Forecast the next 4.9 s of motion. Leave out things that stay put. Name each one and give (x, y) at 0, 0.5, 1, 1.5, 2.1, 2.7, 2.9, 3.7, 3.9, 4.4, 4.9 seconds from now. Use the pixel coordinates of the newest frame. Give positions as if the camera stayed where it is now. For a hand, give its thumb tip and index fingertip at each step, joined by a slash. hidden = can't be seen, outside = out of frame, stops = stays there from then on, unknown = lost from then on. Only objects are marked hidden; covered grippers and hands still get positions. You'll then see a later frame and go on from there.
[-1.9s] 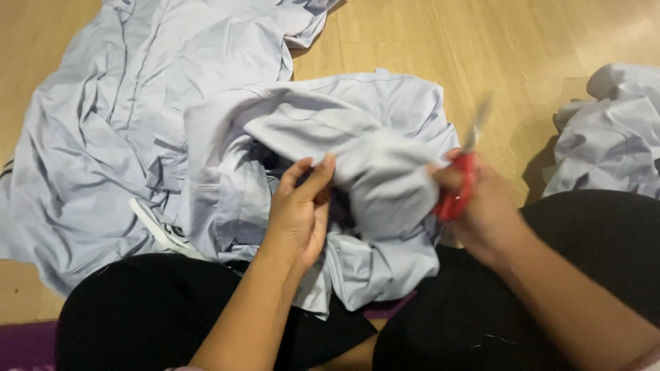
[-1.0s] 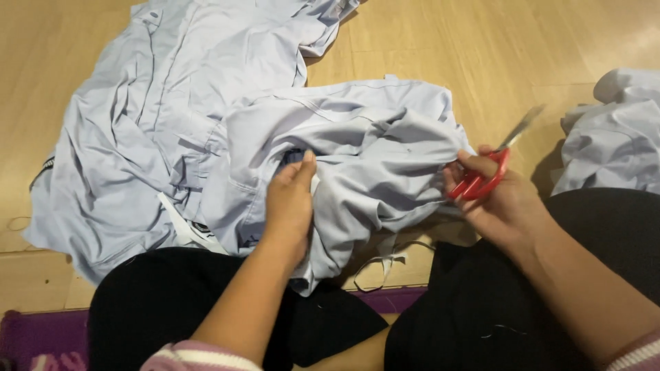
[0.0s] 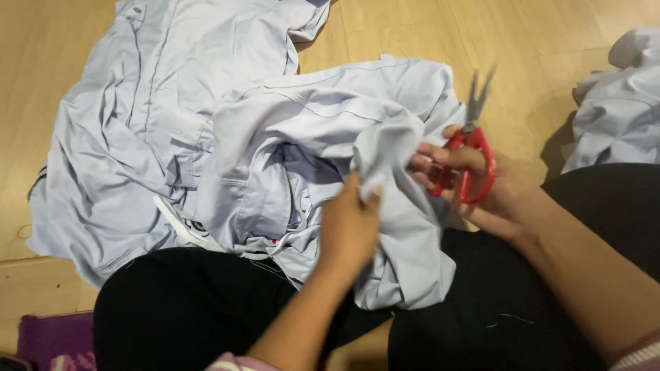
red-handled scissors: (469, 140) (423, 174) (487, 144) (512, 145) (478, 143) (416, 184) (393, 197) (392, 171) (388, 175) (380, 173) (381, 171)
pale blue uniform shirt: (335, 173) (334, 161) (337, 162) (340, 162) (331, 161) (330, 170) (326, 174) (308, 185) (308, 186) stops
left hand: (378, 193)/(373, 179) (297, 150)/(293, 152) (318, 151)/(297, 165) (318, 162)/(293, 160) (290, 151)/(292, 169) (308, 180)/(300, 174) (317, 201)/(312, 201) (280, 212)/(277, 191) (266, 204)/(284, 181) (300, 208)/(305, 202) (275, 220)/(271, 222)
right hand: (435, 157)/(443, 140) (390, 174)/(407, 184) (454, 162)/(458, 146) (475, 151)/(475, 145) (445, 169)/(461, 145) (410, 200)/(411, 162) (356, 230)/(389, 193) (365, 206)/(384, 179) (364, 206)/(380, 180) (336, 205)/(366, 161) (349, 191)/(374, 181)

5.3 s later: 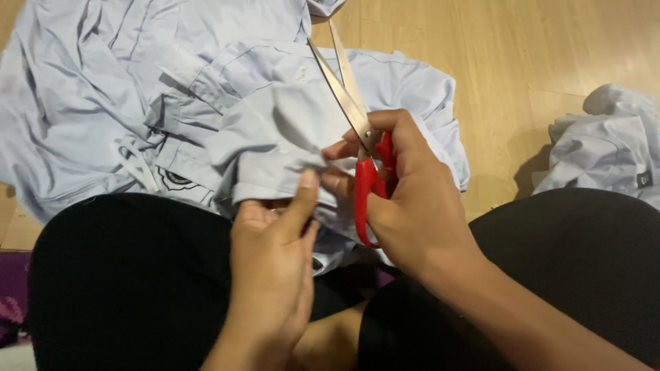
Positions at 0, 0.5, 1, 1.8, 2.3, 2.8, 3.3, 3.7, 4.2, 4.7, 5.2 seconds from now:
red-handled scissors: (367, 149) (407, 141) (391, 174) (376, 218) (370, 209) (363, 197) (356, 186) (363, 189) (354, 189) (343, 185) (334, 160)
left hand: (313, 177)/(292, 159) (310, 176)/(300, 164) (319, 190)/(312, 188) (282, 178)/(250, 150) (287, 182)/(257, 154) (289, 185)/(264, 159) (291, 186)/(264, 157) (250, 175)/(245, 161) (249, 181)/(245, 171) (265, 183)/(262, 167) (269, 189)/(262, 169)
right hand: (323, 176)/(354, 146) (357, 168)/(381, 138) (344, 192)/(372, 179) (362, 271)/(378, 207) (357, 255)/(383, 202) (359, 230)/(373, 183) (355, 215)/(369, 175) (364, 228)/(372, 181) (352, 231)/(365, 177) (346, 222)/(355, 176) (307, 202)/(334, 157)

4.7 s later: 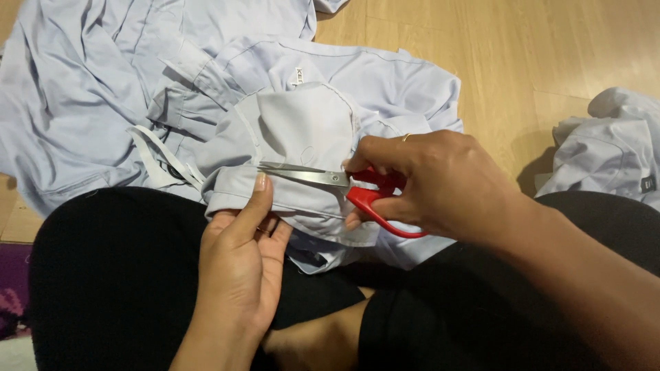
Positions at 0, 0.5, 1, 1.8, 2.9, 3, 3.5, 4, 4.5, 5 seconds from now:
red-handled scissors: (348, 182) (340, 158) (382, 136) (409, 167) (415, 160) (418, 156) (405, 175) (417, 162) (436, 164) (452, 120)
left hand: (268, 180)/(266, 163) (273, 186)/(266, 166) (279, 186)/(267, 170) (246, 189)/(241, 171) (175, 232)/(206, 156) (209, 233)/(226, 163) (244, 144)/(217, 181) (216, 139)/(203, 163) (166, 134)/(164, 151) (235, 168)/(245, 166)
right hand: (350, 220)/(359, 174) (312, 199)/(339, 154) (344, 154)/(370, 134) (397, 201)/(400, 155) (380, 186)/(394, 162) (383, 179)/(393, 168) (367, 238)/(390, 170) (413, 202)/(401, 157) (418, 198)/(411, 181) (431, 131)/(447, 109)

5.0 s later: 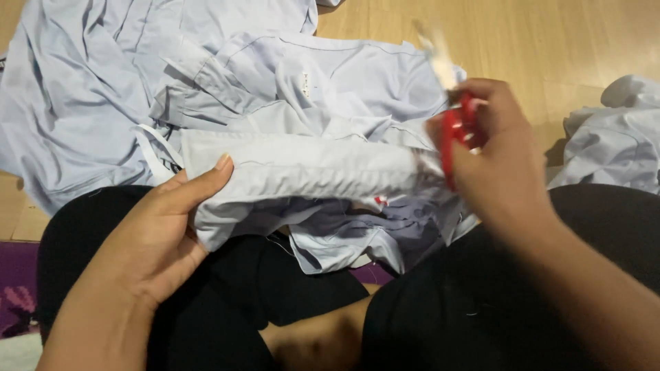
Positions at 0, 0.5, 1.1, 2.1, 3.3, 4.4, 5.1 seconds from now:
red-handled scissors: (454, 111) (340, 151) (379, 197) (346, 194) (356, 182) (386, 173) (380, 182)
left hand: (232, 164)/(243, 162) (278, 181)/(298, 175) (224, 154)/(237, 144) (230, 157)/(245, 153) (230, 154)/(245, 142) (279, 158)/(257, 138) (267, 195)/(261, 206)
right hand: (432, 123)/(449, 100) (314, 184)/(331, 146) (350, 248)/(396, 199) (329, 235)/(351, 198) (331, 208)/(361, 191) (363, 194)/(388, 172) (362, 203)/(381, 173)

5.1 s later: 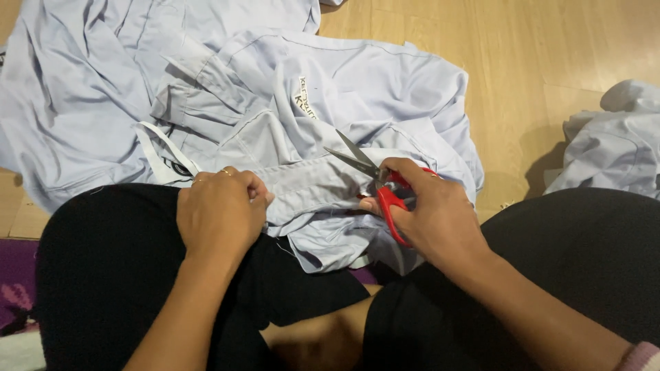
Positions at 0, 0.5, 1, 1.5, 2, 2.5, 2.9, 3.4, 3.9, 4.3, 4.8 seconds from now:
red-handled scissors: (382, 182) (386, 182) (389, 178) (387, 185) (380, 187) (378, 183) (377, 186) (376, 190) (376, 188) (366, 208) (346, 210)
left hand: (268, 194)/(261, 205) (262, 175)/(228, 113) (301, 197)/(317, 168) (303, 194)/(302, 192) (295, 226)/(290, 195) (273, 191)/(268, 190) (278, 200)/(276, 190) (261, 182)/(258, 189) (266, 194)/(269, 186) (259, 200)/(251, 193) (270, 191)/(258, 192)
right hand: (363, 203)/(382, 174) (368, 204)/(388, 177) (371, 201)/(391, 167) (370, 212)/(387, 177) (365, 216)/(378, 176) (364, 215)/(378, 174) (363, 216)/(374, 177) (363, 220)/(374, 178) (363, 218)/(375, 177) (346, 237)/(376, 191) (332, 245)/(374, 208)

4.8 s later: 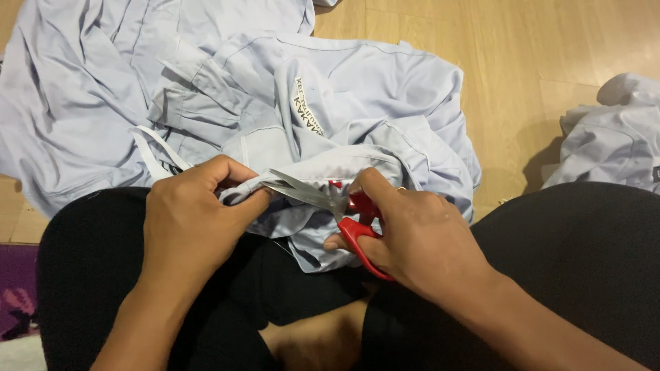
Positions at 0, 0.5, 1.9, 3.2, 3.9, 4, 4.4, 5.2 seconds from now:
red-handled scissors: (342, 209) (333, 213) (422, 161) (468, 142) (467, 138) (469, 136) (464, 141) (459, 189)
pale blue uniform shirt: (318, 146) (317, 149) (320, 152) (348, 146) (353, 147) (352, 144) (362, 148) (353, 148)
left hand: (267, 192)/(255, 193) (263, 197)/(255, 193) (212, 147)/(227, 111) (367, 143)/(379, 124) (376, 116)/(362, 133) (396, 136)/(373, 130) (397, 132)/(390, 135) (386, 203)/(378, 155)
right hand: (330, 244)/(370, 206) (323, 248)/(363, 206) (392, 179)/(410, 162) (436, 151)/(441, 136) (434, 151)/(438, 132) (435, 150)/(440, 131) (450, 169)/(465, 130) (464, 221)/(473, 191)

